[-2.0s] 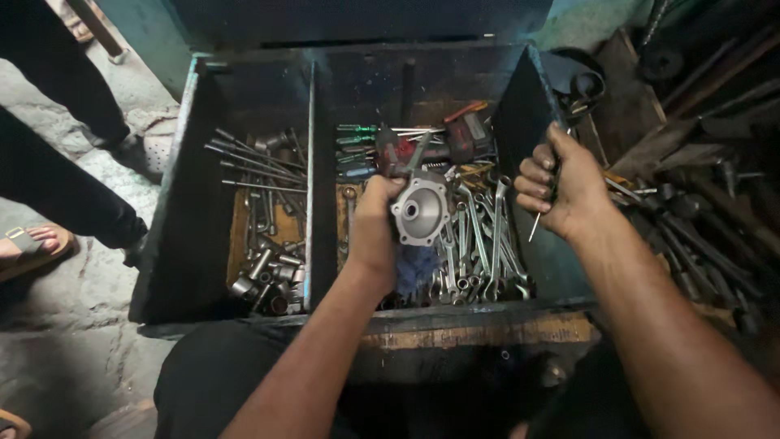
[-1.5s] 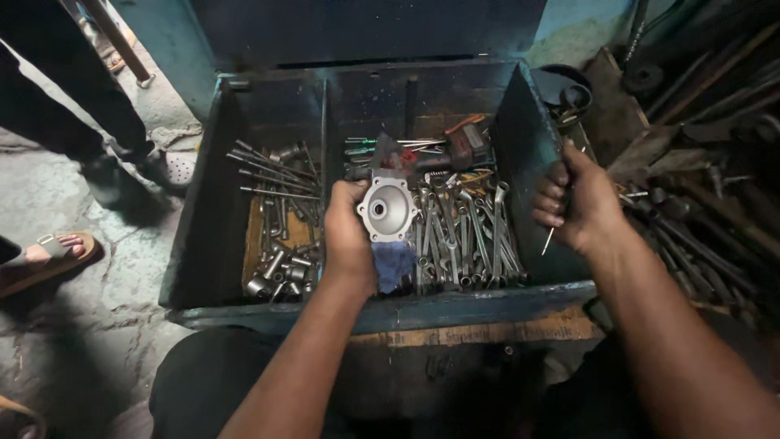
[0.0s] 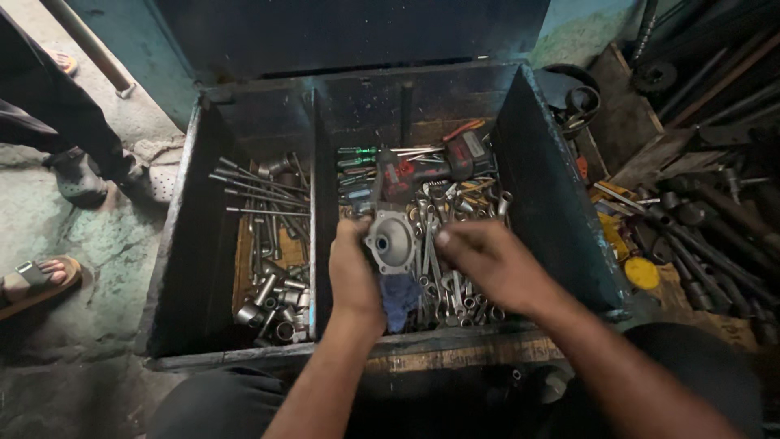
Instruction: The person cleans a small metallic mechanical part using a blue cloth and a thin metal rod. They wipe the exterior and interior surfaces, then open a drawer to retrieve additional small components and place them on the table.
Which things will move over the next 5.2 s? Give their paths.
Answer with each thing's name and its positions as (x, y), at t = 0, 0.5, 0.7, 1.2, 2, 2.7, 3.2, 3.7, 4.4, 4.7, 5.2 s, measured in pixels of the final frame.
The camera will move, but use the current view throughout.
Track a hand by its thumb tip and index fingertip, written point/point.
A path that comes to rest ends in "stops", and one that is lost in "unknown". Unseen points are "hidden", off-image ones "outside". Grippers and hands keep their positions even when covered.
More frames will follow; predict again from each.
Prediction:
round silver metal housing with shaft: (391, 240) (401, 227) (408, 232) (391, 273) (172, 314) (198, 388) (290, 268) (371, 232) (390, 232) (399, 211) (348, 200)
blue cloth: (400, 299) (403, 310) (403, 308) (403, 305) (253, 321) (252, 354) (323, 318) (388, 280) (405, 281) (407, 272) (381, 252)
thin metal rod: hidden hidden hidden hidden (680, 252) hidden hidden hidden (452, 259) stops
left hand: (357, 226)/(385, 227) (389, 228)/(401, 242) (400, 233)/(408, 240) (366, 256)/(363, 246) (70, 334)/(115, 293) (99, 318)/(145, 293) (233, 260)/(266, 264) (346, 217)/(374, 220) (370, 214)/(395, 216) (375, 204)/(403, 213) (320, 209)/(348, 198)
right hand: (439, 238)/(441, 263) (428, 258)/(445, 273) (432, 266)/(449, 277) (487, 224)/(490, 259) (745, 144)/(719, 192) outside/(760, 198) (521, 232)/(520, 235) (425, 258)/(442, 249) (474, 223)/(471, 220) (489, 256)/(488, 241) (487, 266)/(484, 250)

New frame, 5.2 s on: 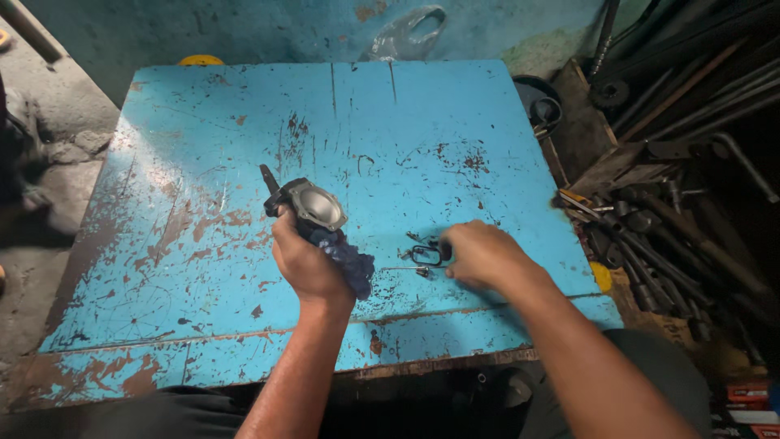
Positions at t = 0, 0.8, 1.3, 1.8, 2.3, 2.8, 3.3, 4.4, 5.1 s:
round silver metal housing with shaft: (312, 205) (322, 215) (328, 220) (354, 233) (374, 237) (385, 240) (392, 236) (325, 203) (364, 206)
blue cloth: (346, 260) (354, 273) (355, 274) (375, 287) (385, 292) (388, 295) (389, 287) (370, 245) (379, 272)
thin metal rod: (412, 268) (442, 271) (462, 272) (443, 212) (442, 224) (443, 268) (449, 241) (460, 220) (452, 226)
left hand: (281, 214)/(312, 203) (288, 215)/(317, 206) (296, 214)/(329, 218) (321, 216)/(352, 219) (344, 218)/(376, 219) (356, 221)/(390, 224) (376, 222)/(402, 223) (298, 208)/(328, 194) (333, 205)/(366, 218)
right hand: (452, 273)/(450, 257) (446, 284)/(453, 274) (460, 275)/(425, 257) (440, 222)/(442, 210) (421, 236)/(413, 224) (402, 259)/(402, 245) (416, 246)/(411, 240) (452, 216)/(443, 230) (420, 237)/(411, 246)

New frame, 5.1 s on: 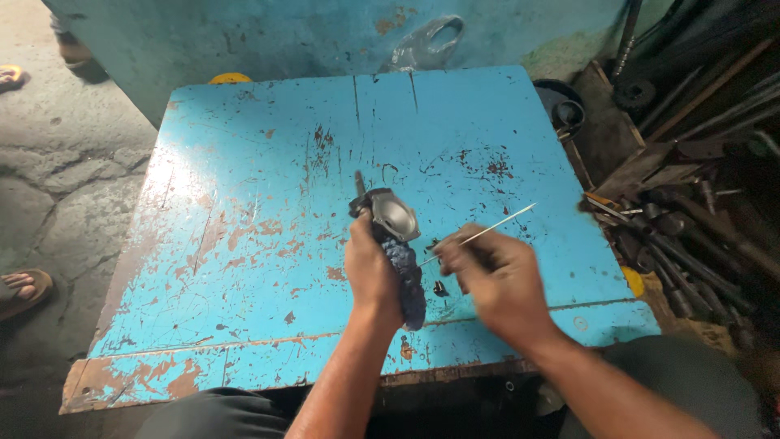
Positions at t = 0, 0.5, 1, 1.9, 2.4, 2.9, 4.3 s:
round silver metal housing with shaft: (390, 216) (399, 244) (408, 247) (413, 224) (418, 217) (453, 220) (492, 249)
blue cloth: (406, 280) (411, 310) (414, 308) (411, 290) (413, 287) (423, 305) (447, 265)
thin metal rod: (479, 234) (511, 189) (534, 217) (469, 298) (500, 223) (514, 203) hidden
left hand: (361, 215)/(392, 227) (375, 218)/(417, 246) (378, 222)/(423, 238) (386, 214)/(415, 226) (406, 214)/(427, 223) (453, 244)/(442, 226) (465, 264)/(479, 200)
right hand: (447, 245)/(438, 254) (502, 222)/(493, 180) (523, 211)/(487, 213) (451, 280)/(429, 249) (488, 216)/(463, 220) (502, 202)/(486, 211) (512, 203)/(509, 193)

